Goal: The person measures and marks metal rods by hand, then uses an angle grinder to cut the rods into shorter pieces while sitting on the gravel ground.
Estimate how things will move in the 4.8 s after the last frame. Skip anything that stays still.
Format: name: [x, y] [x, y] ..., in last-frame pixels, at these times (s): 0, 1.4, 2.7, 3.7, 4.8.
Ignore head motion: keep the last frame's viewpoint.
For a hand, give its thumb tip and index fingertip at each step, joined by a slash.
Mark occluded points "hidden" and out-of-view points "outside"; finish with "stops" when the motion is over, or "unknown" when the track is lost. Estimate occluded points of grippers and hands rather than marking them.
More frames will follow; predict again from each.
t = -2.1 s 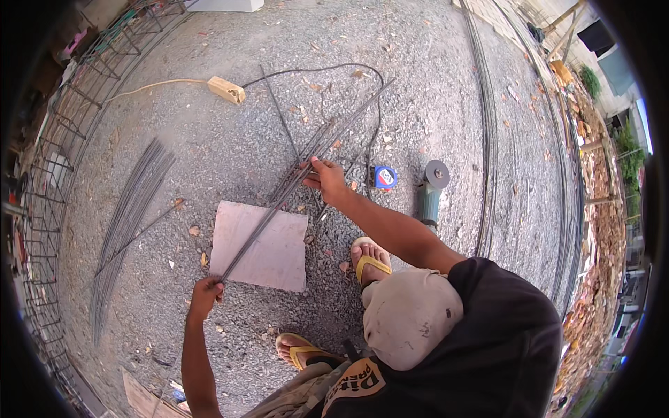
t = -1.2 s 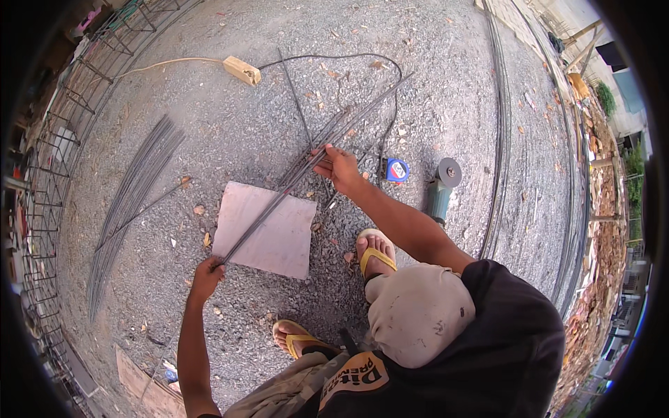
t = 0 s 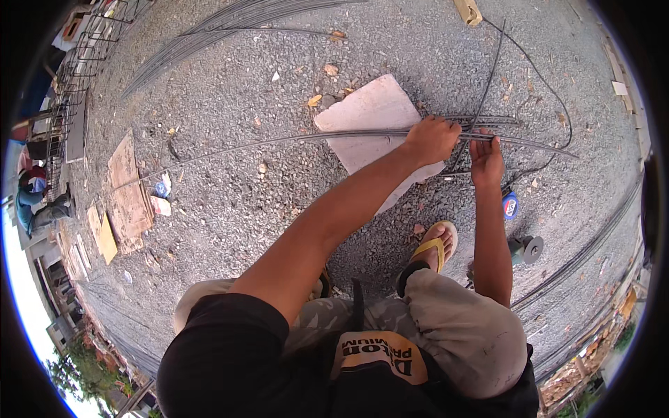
small bunch of long metal rods: [350, 133] [300, 142] [292, 143] [294, 144] [400, 138]
left hand: [455, 143]/[451, 135] [465, 143]/[465, 135] [460, 143]/[458, 139] [459, 144]/[457, 140] [448, 131]/[441, 129]
right hand: [497, 140]/[487, 133] [436, 115]/[430, 117] [313, 124]/[321, 123] [313, 132]/[319, 130] [472, 204]/[479, 204]

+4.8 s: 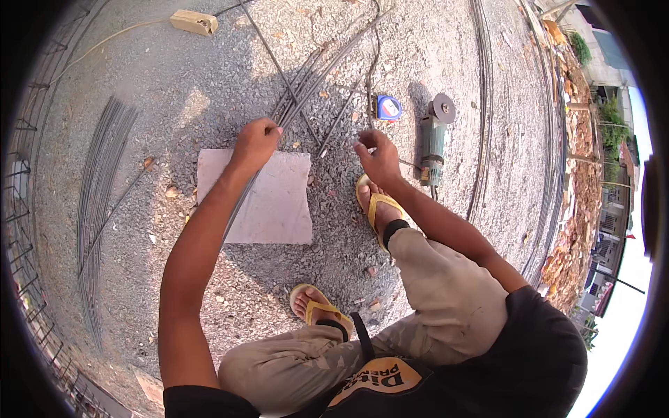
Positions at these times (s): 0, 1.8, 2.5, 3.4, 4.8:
teal angle grinder: [435, 139] [350, 212] [375, 184] [344, 188] [269, 206]
small bunch of long metal rods: [245, 194] [202, 291] [202, 291] [203, 273] [209, 278]
left hand: [278, 129]/[273, 133] [342, 288]/[332, 265] [219, 267]/[207, 264] [202, 270]/[206, 274] [217, 248]/[221, 254]
right hand: [358, 145]/[363, 137] [358, 209]/[331, 197] [381, 184]/[359, 165] [345, 197]/[331, 179] [280, 224]/[278, 207]

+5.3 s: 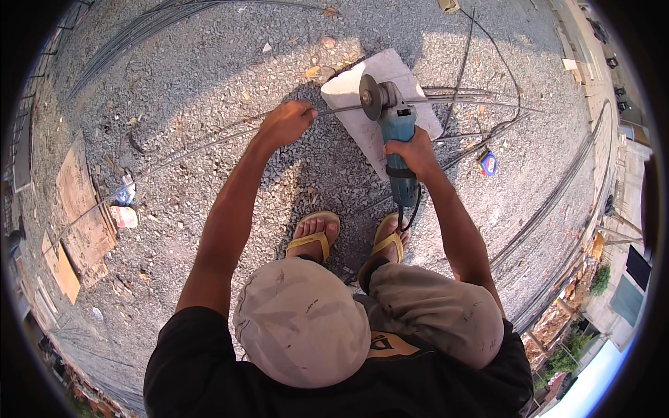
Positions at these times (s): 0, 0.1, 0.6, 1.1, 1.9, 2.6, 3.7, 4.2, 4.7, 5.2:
teal angle grinder: [396, 130] [397, 130] [397, 130] [396, 128] [397, 130] [398, 134] [501, 152] [476, 146] [473, 143] [471, 143]
small bunch of long metal rods: [320, 113] [320, 113] [319, 113] [318, 113] [314, 115] [313, 115] [320, 121] [353, 119] stops
left hand: [314, 111]/[305, 122] [315, 111]/[306, 121] [314, 112]/[306, 119] [317, 115]/[310, 115] [319, 116]/[313, 109] [319, 114]/[314, 109] [293, 126]/[290, 124] [332, 121]/[327, 120] [334, 121]/[327, 122] unknown
right hand: [387, 148]/[392, 140] [388, 147]/[393, 140] [387, 147]/[391, 140] [385, 146]/[390, 138] [386, 147]/[390, 140] [388, 154]/[391, 146] [494, 158]/[490, 149] [468, 155]/[469, 149] [465, 153]/[466, 146] [463, 153]/[465, 146]

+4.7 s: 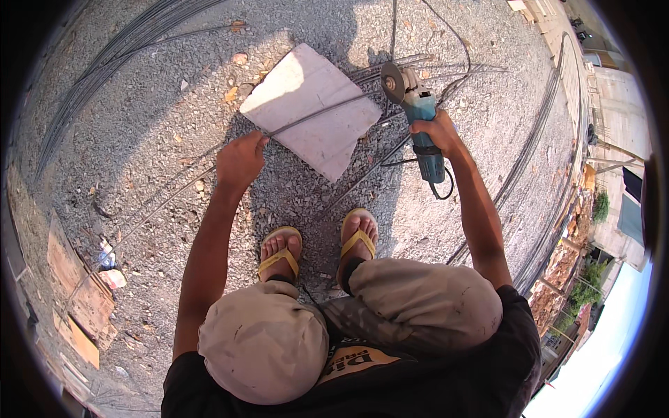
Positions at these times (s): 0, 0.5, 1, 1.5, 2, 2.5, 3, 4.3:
right hand: [413, 129]/[415, 120] [411, 129]/[412, 120] [409, 126]/[410, 120] [409, 125]/[411, 121] [410, 128]/[410, 121] [411, 129]/[411, 124] [412, 131]/[412, 127] [416, 140]/[419, 136]

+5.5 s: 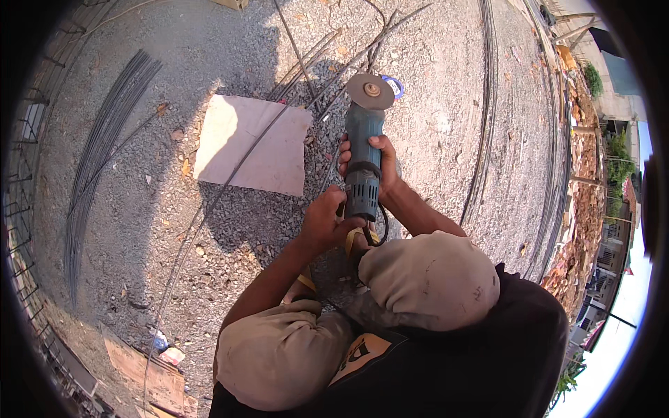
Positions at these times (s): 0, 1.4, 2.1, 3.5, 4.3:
teal angle grinder: [365, 144] [429, 133] [433, 143] [426, 144] [426, 144]
small bunch of long metal rods: [225, 186] [225, 186] [225, 186] [216, 210] [263, 194]
left hand: [365, 226]/[343, 202] [191, 213]/[190, 197] [199, 199]/[195, 185] [182, 261]/[181, 260] [297, 138]/[295, 132]
right hand: [371, 139]/[345, 137] [435, 130]/[409, 128] [429, 164]/[427, 162] [377, 47]/[382, 55] [251, 213]/[252, 211]

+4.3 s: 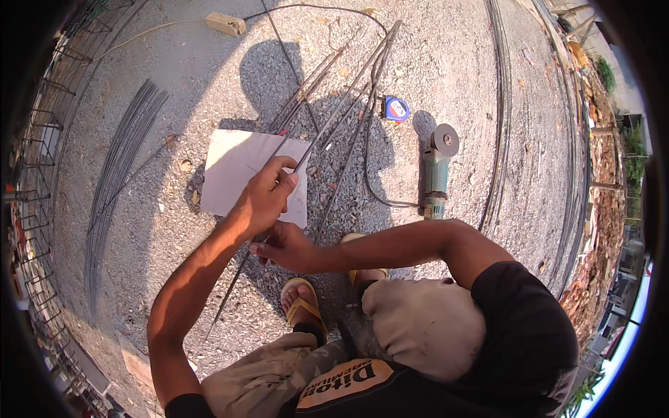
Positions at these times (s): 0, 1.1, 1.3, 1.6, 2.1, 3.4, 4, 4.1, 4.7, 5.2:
small bunch of long metal rods: [256, 238] [213, 253] [214, 250] [204, 259] [214, 253] [213, 244] stops
left hand: [292, 178]/[292, 170] [200, 279]/[198, 278] [200, 280]/[198, 279] [201, 273]/[199, 272] [210, 263]/[206, 261] [204, 272]/[202, 269] stops
right hand: [252, 248]/[255, 246] [282, 164]/[285, 175] [278, 159]/[282, 166] [287, 149]/[290, 154] [298, 135]/[301, 138] [281, 150]/[285, 158] [277, 143]/[281, 159] [276, 143]/[281, 160] [295, 206]/[306, 206] [353, 96]/[353, 99]

